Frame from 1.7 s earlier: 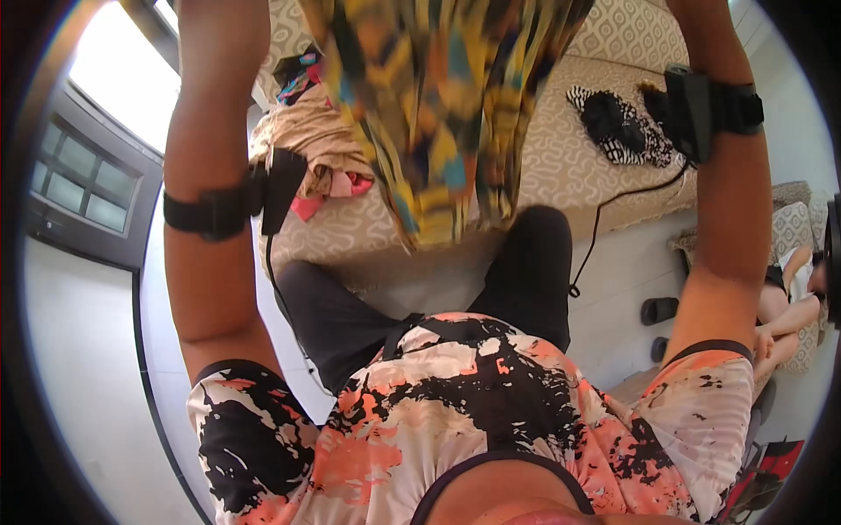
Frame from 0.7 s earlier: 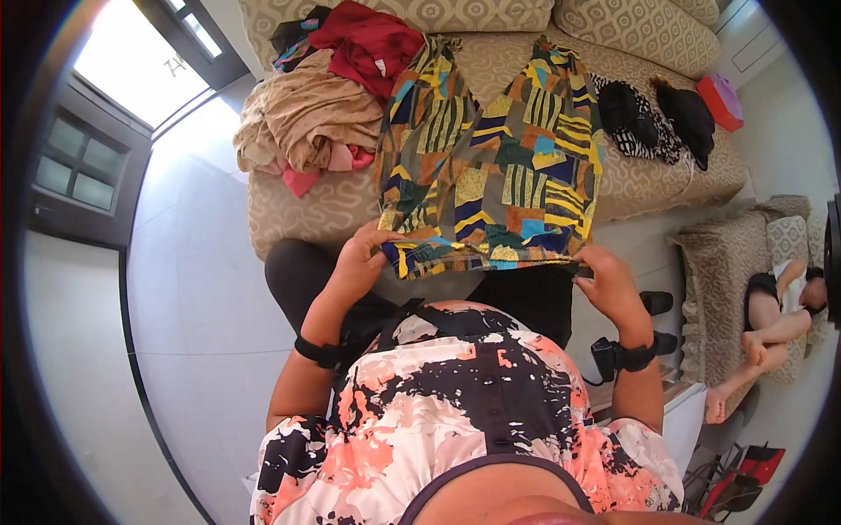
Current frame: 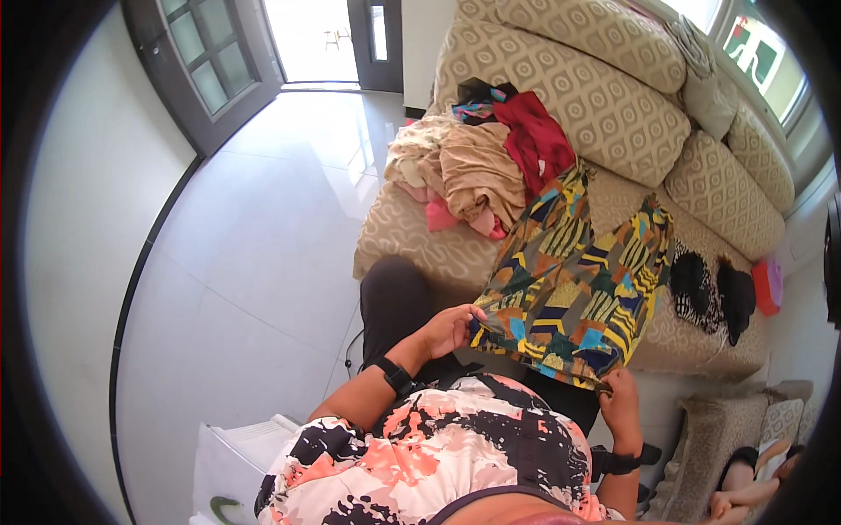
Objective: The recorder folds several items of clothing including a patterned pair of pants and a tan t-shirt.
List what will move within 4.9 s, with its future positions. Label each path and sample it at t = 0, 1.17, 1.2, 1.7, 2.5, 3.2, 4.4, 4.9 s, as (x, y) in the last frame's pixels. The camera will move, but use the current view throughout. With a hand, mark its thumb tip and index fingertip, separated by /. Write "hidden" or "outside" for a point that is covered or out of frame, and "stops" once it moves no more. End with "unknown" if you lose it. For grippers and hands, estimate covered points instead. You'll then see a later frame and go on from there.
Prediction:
multicolored patterned pants: (568, 286) (566, 296) (563, 297) (582, 291) (594, 306) (601, 274) stops
left hand: (476, 312)/(485, 309) (475, 322)/(485, 315) (468, 321)/(478, 314) (438, 314)/(448, 309) (470, 299)/(484, 290) (552, 336)/(570, 321) (559, 282)/(567, 265) (561, 297)/(567, 280)
right hand: (609, 387)/(610, 377) (606, 392)/(611, 385) (603, 393)/(607, 386) (590, 395)/(596, 385) (636, 382)/(636, 360) (573, 342)/(586, 323) (577, 329)/(601, 300) (571, 341)/(605, 303)

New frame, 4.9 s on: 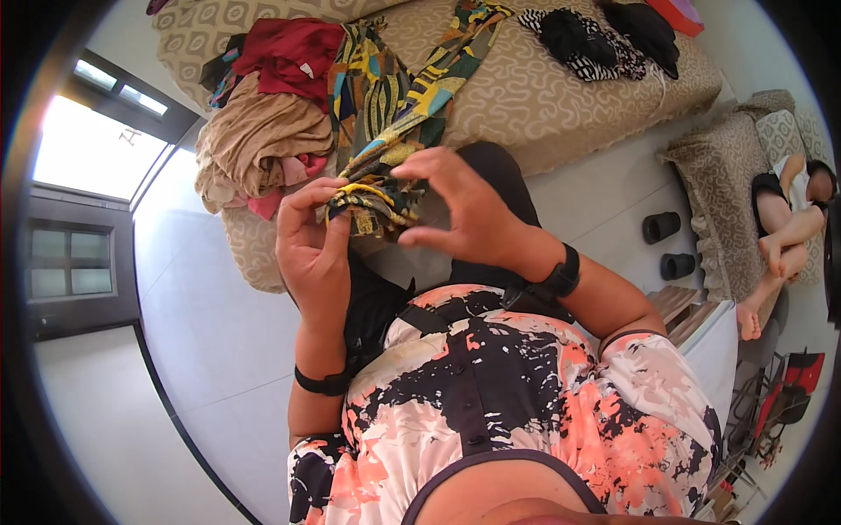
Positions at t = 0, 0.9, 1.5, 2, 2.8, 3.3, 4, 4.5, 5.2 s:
multicolored patterned pants: (381, 138) (393, 144) (394, 160) (379, 146) (393, 141) (398, 164) (380, 251) (302, 298) (316, 316)
left hand: (348, 202)/(333, 186) (342, 224)/(337, 206) (350, 234)/(351, 205) (357, 224)/(358, 208) (414, 239)/(384, 174) (363, 248)/(370, 216) (324, 431)/(292, 416) (239, 436)/(182, 404) (201, 455)/(155, 403)
right hand: (411, 224)/(408, 161) (445, 185)/(436, 163) (462, 184)/(442, 174) (475, 171)/(459, 162) (411, 199)/(392, 180) (457, 160)/(441, 146) (466, 86)/(455, 85) (342, 177)/(343, 181) (379, 278)/(381, 265)

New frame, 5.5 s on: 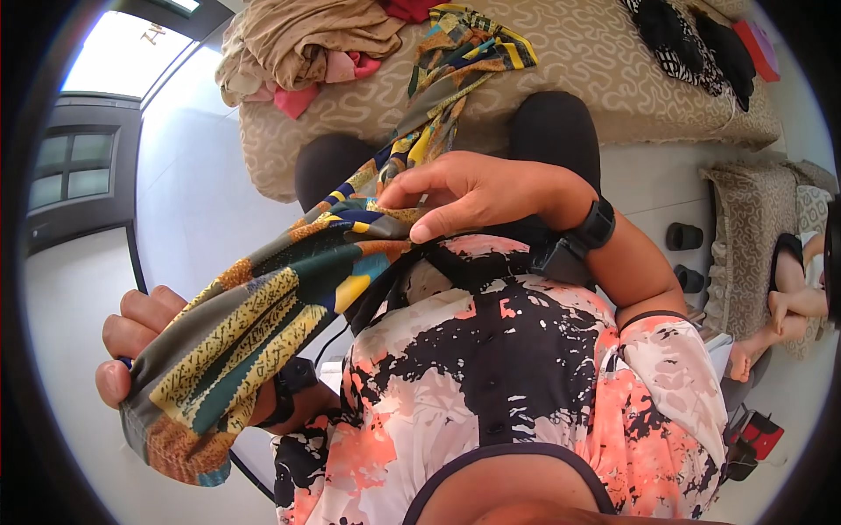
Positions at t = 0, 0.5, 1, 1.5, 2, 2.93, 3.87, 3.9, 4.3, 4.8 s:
multicolored patterned pants: (342, 236) (349, 248) (327, 207) (324, 239) (282, 258) (203, 275) (227, 256) (226, 249) (272, 232) (316, 212)
left hand: (172, 411)/(122, 346) (196, 394)/(108, 339) (203, 344)/(107, 317) (133, 370)/(86, 331) (99, 402)/(63, 356) (77, 380)/(51, 290) (78, 339)/(64, 274) (76, 335)/(64, 271) (159, 184)/(152, 134) (175, 172)/(179, 86)
right hand: (414, 233)/(393, 215) (466, 158)/(472, 160) (501, 32)/(470, 39) (531, 128)/(492, 108) (506, 167)/(490, 145) (359, 201)/(356, 181) (389, 140)/(380, 140) (393, 131)/(384, 130) (351, 183)/(327, 130) (379, 151)/(338, 106)

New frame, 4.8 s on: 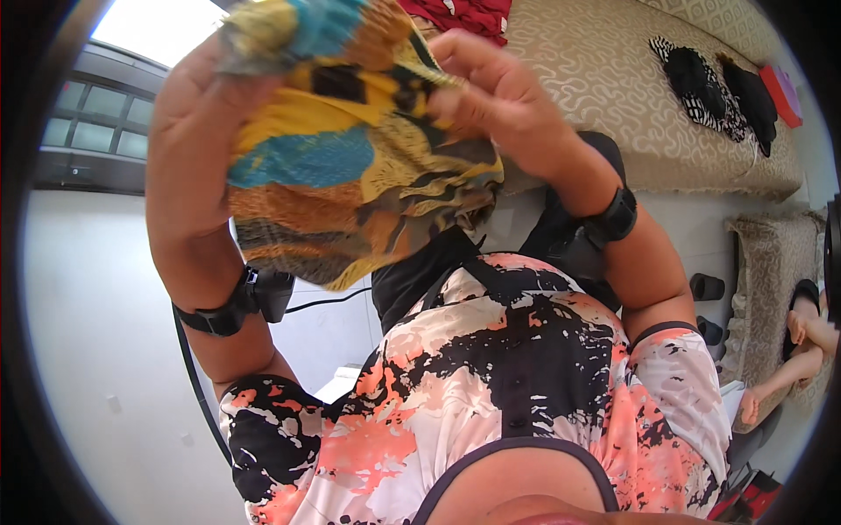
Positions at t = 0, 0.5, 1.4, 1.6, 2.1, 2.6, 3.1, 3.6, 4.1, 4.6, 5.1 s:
multicolored patterned pants: (355, 157) (254, 193) (286, 175) (261, 221) (248, 216) (289, 162) (296, 154) (499, 34) (371, 88) (396, 65) (495, 95)
left hand: (248, 87)/(265, 35) (100, 179)/(89, 136) (90, 206)/(80, 161) (73, 203)/(68, 158) (90, 199)/(86, 156) (80, 194)/(80, 151) (110, 80)/(122, 46) unknown
right hand: (419, 111)/(390, 76) (438, 211)/(421, 197) (524, 208)/(492, 207) (470, 265)/(455, 273) (427, 264)/(407, 283) (467, 136)/(434, 125) (480, 160)/(455, 147) unknown

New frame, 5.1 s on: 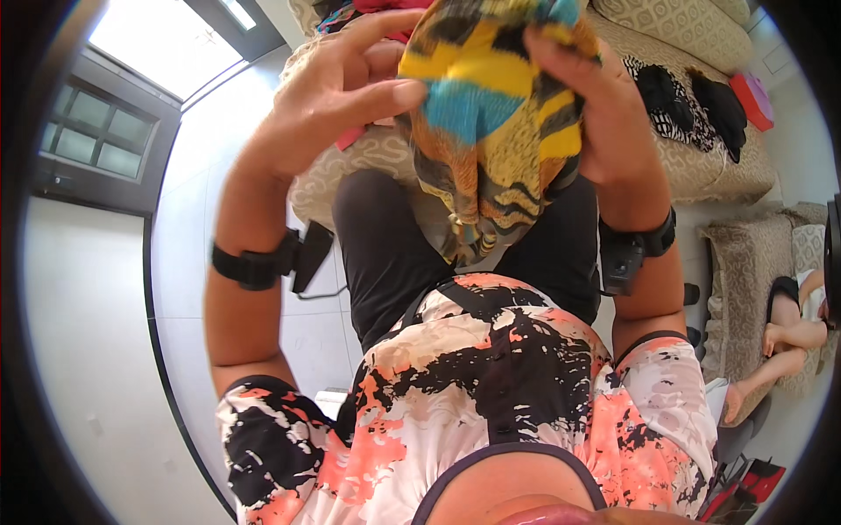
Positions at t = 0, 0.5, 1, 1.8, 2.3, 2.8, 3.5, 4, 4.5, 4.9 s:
multicolored patterned pants: (493, 125) (478, 106) (441, 121) (418, 63) (385, 56) (421, 29) (426, 139) (472, 117) (527, 112) (519, 108)
left hand: (418, 86)/(435, 24) (426, 125)/(438, 81) (413, 134)/(422, 95) unknown
right hand: (527, 85)/(511, 25) (568, 16)/(520, 13) (507, 53)/(480, 46) (407, 137)/(441, 77) (543, 56)/(538, 43) (584, 50)/(587, 27) (482, 179)/(476, 135) (478, 175)/(476, 134) (477, 178)/(477, 149) (494, 149)/(504, 117)

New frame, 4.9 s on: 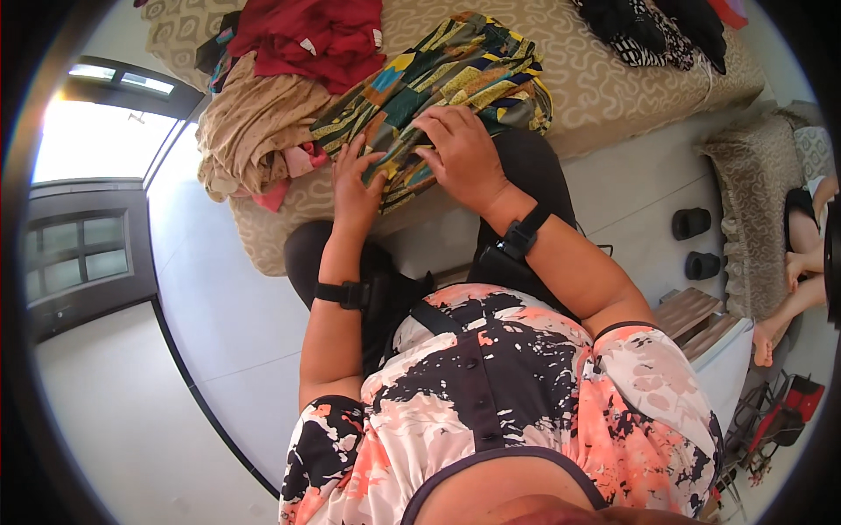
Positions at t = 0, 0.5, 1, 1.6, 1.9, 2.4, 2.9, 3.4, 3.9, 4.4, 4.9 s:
multicolored patterned pants: (440, 94) (433, 104) (427, 116) (428, 127) (433, 62) (471, 66) (479, 66) (554, 51) (612, 9) (601, 12) (601, 12)
left hand: (385, 167)/(383, 147) (361, 181)/(358, 169) (360, 171)/(373, 163) (370, 174)/(379, 164) (338, 175)/(346, 171) (352, 174)/(360, 170) (359, 172)/(365, 170) (371, 166)/(377, 165) (377, 162)/(384, 166) (381, 161)/(389, 162) (386, 157)/(395, 159)
right hand: (423, 153)/(420, 117) (427, 166)/(402, 139) (439, 157)/(411, 147) (437, 170)/(412, 161) (486, 28)/(476, 26) (500, 43)/(540, 23) (476, 127)/(465, 74) (602, 39)/(587, 20) outside (346, 87)/(320, 48) (339, 99)/(329, 78)

